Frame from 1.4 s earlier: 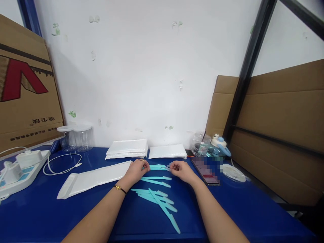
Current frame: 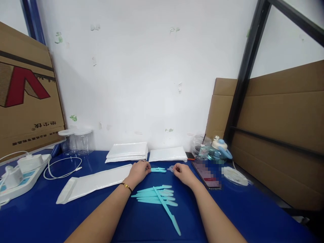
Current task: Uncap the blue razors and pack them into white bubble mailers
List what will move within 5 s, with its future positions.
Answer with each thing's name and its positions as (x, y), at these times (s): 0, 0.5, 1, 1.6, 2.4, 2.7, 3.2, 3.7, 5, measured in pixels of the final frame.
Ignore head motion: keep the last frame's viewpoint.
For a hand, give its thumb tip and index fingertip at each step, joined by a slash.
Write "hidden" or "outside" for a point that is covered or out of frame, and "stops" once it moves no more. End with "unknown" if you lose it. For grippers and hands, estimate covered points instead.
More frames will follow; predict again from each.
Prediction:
blue razor: (158, 171) (158, 172) (158, 179) (158, 179) (158, 179) (158, 179) (158, 179) (158, 179) hidden
clear razor cap: (171, 169) (170, 170) (171, 168) (169, 173) (168, 172) (166, 176) (167, 175) (167, 175) hidden
left hand: (150, 171)/(150, 171) (150, 172)/(150, 172) (152, 173)/(151, 172) (148, 173)/(149, 174) (149, 174)/(151, 174) (152, 175)/(153, 174) (148, 171)/(148, 171) (151, 172)/(151, 173) (156, 212)/(158, 188)
right hand: (175, 171)/(175, 173) (174, 171)/(172, 173) (175, 169)/(171, 170) (172, 174)/(172, 174) (171, 173)/(170, 173) (168, 175)/(166, 175) (174, 170)/(171, 172) (169, 172)/(167, 174) (159, 211)/(158, 185)

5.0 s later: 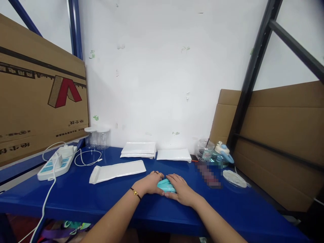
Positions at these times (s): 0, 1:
left hand: (164, 197)/(166, 180) (176, 185)/(173, 183)
right hand: (167, 196)/(166, 177) (160, 167)/(156, 169)

